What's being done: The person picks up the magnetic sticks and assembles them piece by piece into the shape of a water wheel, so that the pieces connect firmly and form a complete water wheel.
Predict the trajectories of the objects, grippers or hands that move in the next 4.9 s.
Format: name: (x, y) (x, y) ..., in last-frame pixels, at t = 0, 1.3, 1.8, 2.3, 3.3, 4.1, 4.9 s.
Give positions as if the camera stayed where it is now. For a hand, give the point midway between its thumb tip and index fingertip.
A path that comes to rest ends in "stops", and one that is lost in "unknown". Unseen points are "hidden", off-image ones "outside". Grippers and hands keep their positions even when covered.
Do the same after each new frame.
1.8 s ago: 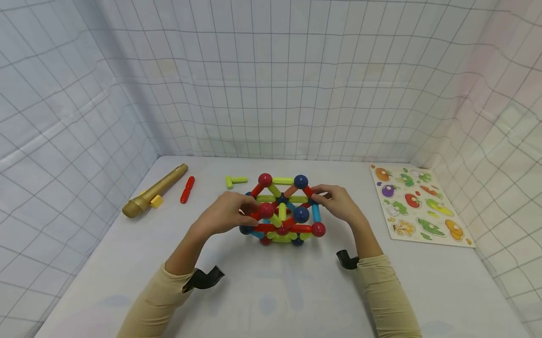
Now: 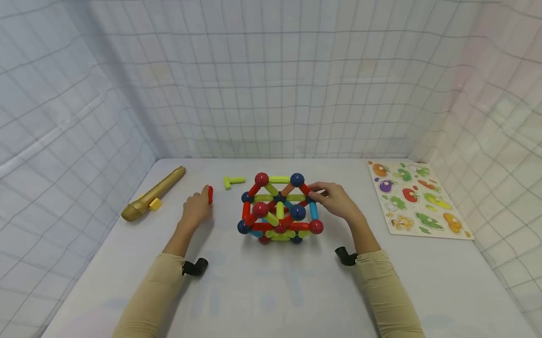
long red magnetic stick: hidden (289, 209) (284, 207) (278, 210) stops
short red magnetic stick: (210, 194) (210, 193) (210, 193) (210, 193) (296, 199) (309, 218) (308, 222)
left hand: (202, 195) (282, 211) (278, 211) (205, 174) (289, 200) (301, 222) (298, 224)

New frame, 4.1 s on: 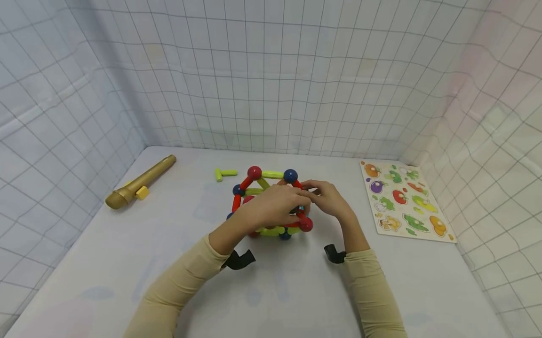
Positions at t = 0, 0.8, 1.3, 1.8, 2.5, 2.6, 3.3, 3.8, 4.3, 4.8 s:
yellow-green magnetic stick: (218, 175) (218, 175) (218, 175) (218, 175) (217, 174) (218, 174) (227, 175) (249, 186) (252, 188) (252, 189)
left hand: (294, 220) (291, 222) (290, 219) (229, 149) (207, 173) (204, 175) (219, 175) (239, 184) (241, 186) (224, 170)

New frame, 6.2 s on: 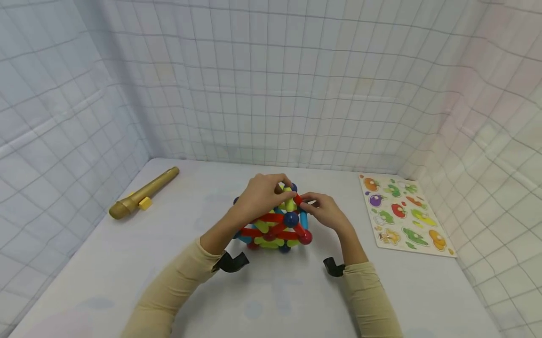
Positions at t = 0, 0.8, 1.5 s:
left hand: (284, 191) (268, 180) (250, 190)
right hand: (290, 203) (294, 195) (287, 190)

